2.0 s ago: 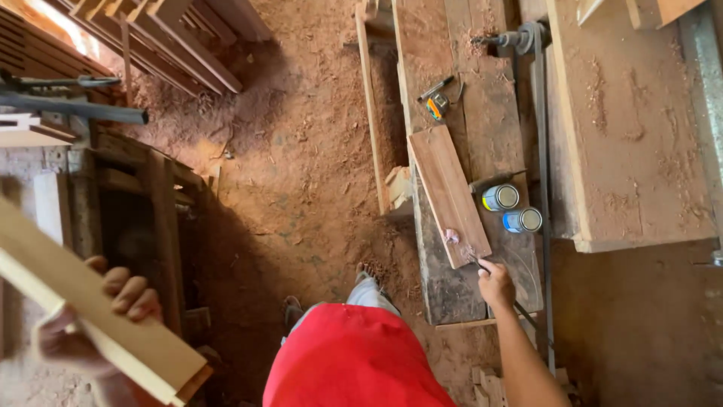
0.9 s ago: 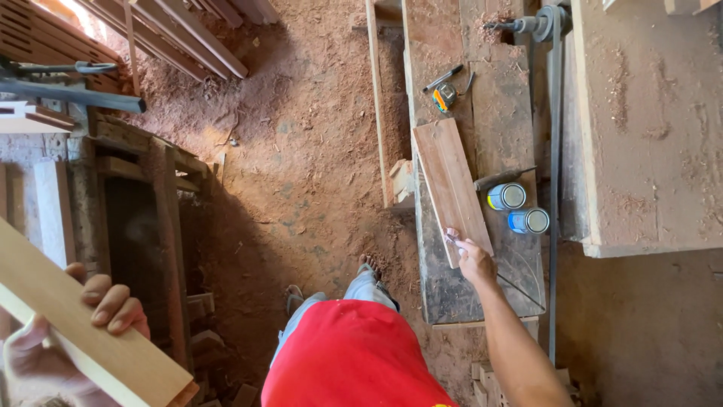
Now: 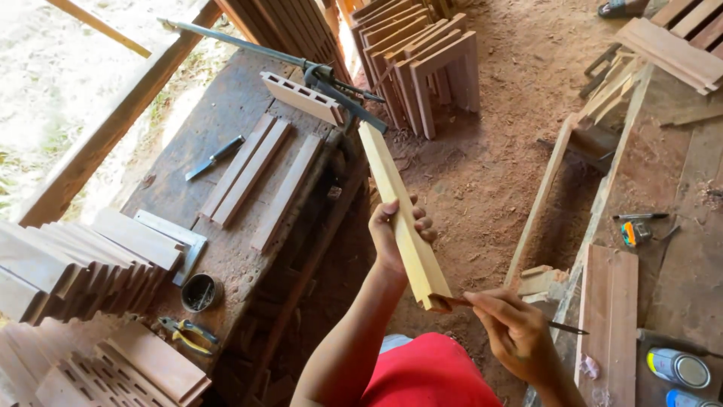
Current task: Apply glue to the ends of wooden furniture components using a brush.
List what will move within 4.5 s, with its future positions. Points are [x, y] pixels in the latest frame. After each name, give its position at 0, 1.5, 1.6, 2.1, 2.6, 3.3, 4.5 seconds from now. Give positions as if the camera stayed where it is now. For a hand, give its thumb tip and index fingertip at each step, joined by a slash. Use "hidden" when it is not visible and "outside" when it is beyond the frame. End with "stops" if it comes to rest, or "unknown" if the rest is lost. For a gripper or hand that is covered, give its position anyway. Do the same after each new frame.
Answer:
pale yellowish wooden slat with tenon ends: [401, 215] [330, 184] [337, 187] [347, 188] [348, 164] [386, 201] [402, 212]
thin dark glue applicator: [514, 317] [507, 299] [497, 301] [501, 309] [531, 310] [520, 294] [518, 286]
left hand: [394, 203]/[411, 197] [329, 189]/[353, 159] [335, 188]/[357, 161] [343, 190]/[364, 163] [354, 179]/[365, 171] [374, 185]/[381, 177] [385, 198]/[406, 194]
right hand: [476, 309]/[466, 293] [461, 289]/[450, 275] [455, 290]/[443, 280] [459, 303]/[449, 287] [489, 305]/[479, 292] [483, 302]/[478, 282] [476, 283]/[477, 268]

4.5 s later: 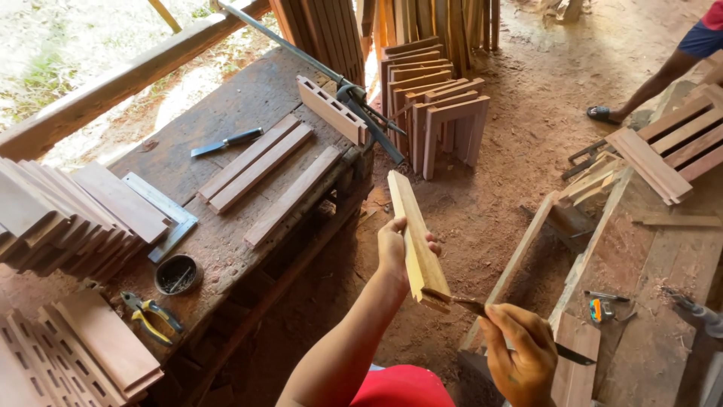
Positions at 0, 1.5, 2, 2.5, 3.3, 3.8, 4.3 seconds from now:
pale yellowish wooden slat with tenon ends: [416, 237] [428, 240] [432, 242] [414, 232] [398, 229] [412, 233] [392, 221]
thin dark glue applicator: [524, 333] [499, 317] [515, 300] [497, 313] [536, 329] [520, 321] [518, 314]
left hand: [405, 220]/[423, 221] [419, 224]/[445, 226] [424, 224]/[441, 229] [400, 219]/[414, 217] [387, 217]/[395, 212] [400, 221]/[411, 220] [383, 209]/[397, 203]
right hand: [481, 322]/[489, 307] [459, 318]/[449, 294] [473, 308]/[454, 290] [494, 310]/[474, 284] [491, 317]/[476, 293] [478, 311]/[475, 291] [494, 318]/[502, 289]

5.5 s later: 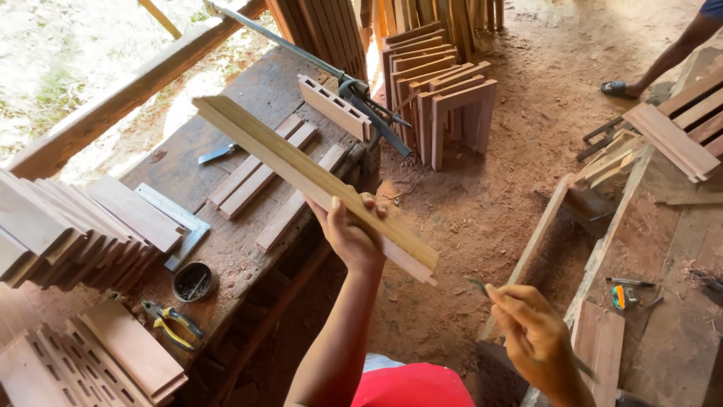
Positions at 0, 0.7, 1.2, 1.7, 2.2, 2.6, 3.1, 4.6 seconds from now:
pale yellowish wooden slat with tenon ends: [316, 187] [307, 194] [295, 177] [328, 187] [344, 190] [343, 187] [321, 183] [298, 124]
thin dark glue applicator: [533, 329] [508, 327] [534, 348] [533, 342] [550, 341] [525, 341] [530, 326] hidden
left hand: [347, 203]/[305, 179] [337, 213]/[296, 191] [351, 222]/[304, 187] [351, 213]/[316, 180] [354, 208]/[355, 181] [370, 212]/[333, 176] [350, 205]/[329, 183] [306, 152]/[307, 141]
right hand: [495, 310]/[487, 294] [475, 319]/[464, 299] [477, 327]/[464, 296] [485, 322]/[475, 299] [508, 314]/[500, 294] [487, 321]/[478, 298] [495, 311]/[491, 296] [488, 269]/[486, 253]

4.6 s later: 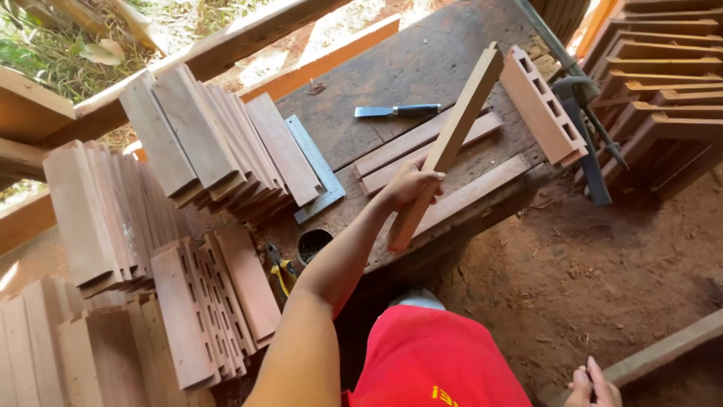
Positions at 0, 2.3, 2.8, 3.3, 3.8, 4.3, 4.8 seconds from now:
pale yellowish wooden slat with tenon ends: [445, 147] [442, 178] stops
pinkish wooden slat with tenon ends: [429, 154] [430, 170] [421, 167] [414, 204] [517, 320] [495, 313] [488, 317]
left hand: [439, 181]/[444, 164] [424, 190]/[418, 170] [411, 185]/[408, 167] [428, 229]/[414, 205] [508, 346]/[520, 309] [491, 344]/[501, 306] [485, 348]/[496, 309]

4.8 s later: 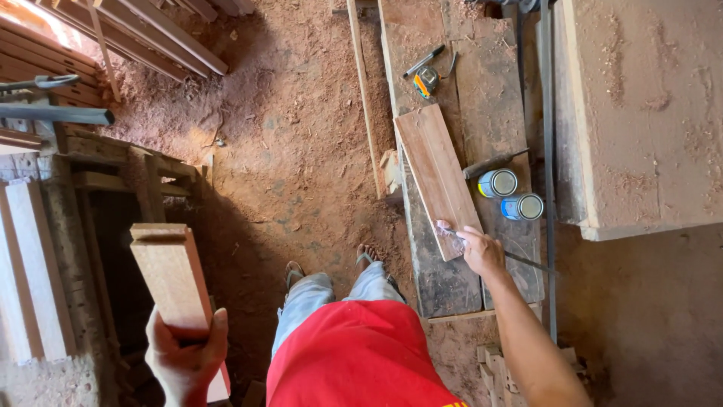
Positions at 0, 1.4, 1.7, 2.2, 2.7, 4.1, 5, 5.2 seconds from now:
thin dark glue applicator: [495, 250] [424, 265] [418, 263] [405, 261] [416, 269] [428, 256] [392, 275] [394, 269]
pinkish wooden slat with tenon ends: [183, 303] [267, 326] [265, 328] [272, 327] [248, 331] [262, 328] [244, 347] [244, 348]
left hand: [215, 316]/[165, 301] [294, 334]/[252, 300] [288, 326]/[252, 303] [291, 331]/[255, 308] [272, 316]/[254, 294] [287, 330]/[243, 315] [267, 346]/[223, 342] [269, 349]/[225, 341]
right hand: [471, 243]/[460, 232] [367, 260]/[342, 244] [361, 259]/[333, 245] [350, 257]/[318, 247] [358, 260]/[334, 256] [376, 251]/[350, 240] [354, 282]/[318, 268] [354, 273]/[316, 264]

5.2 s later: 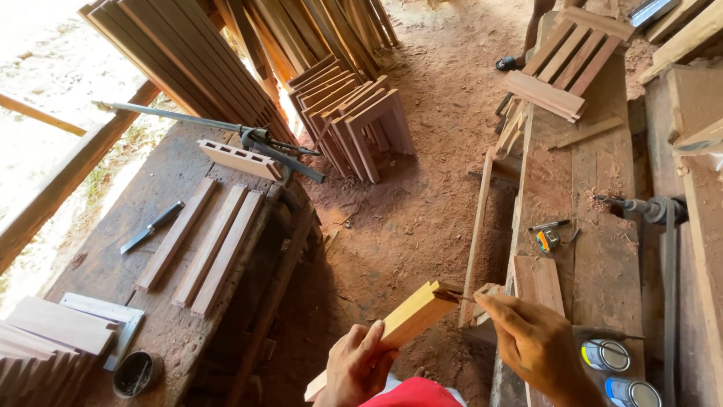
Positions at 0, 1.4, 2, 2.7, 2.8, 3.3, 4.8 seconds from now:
thin dark glue applicator: [537, 322] [529, 328] [510, 312] [515, 318] [523, 322] [520, 315] [510, 309]
left hand: [396, 352]/[385, 321] [389, 343]/[396, 303] [383, 352]/[403, 339] [393, 351]/[398, 319] [392, 344]/[389, 310] [388, 354]/[403, 329] [385, 356]/[401, 340]
right hand: [497, 318]/[483, 294] [490, 306]/[481, 285] [472, 305]/[462, 285] [475, 313]/[466, 295] [478, 314]/[468, 300] [481, 310]/[470, 291] [471, 305]/[461, 286]

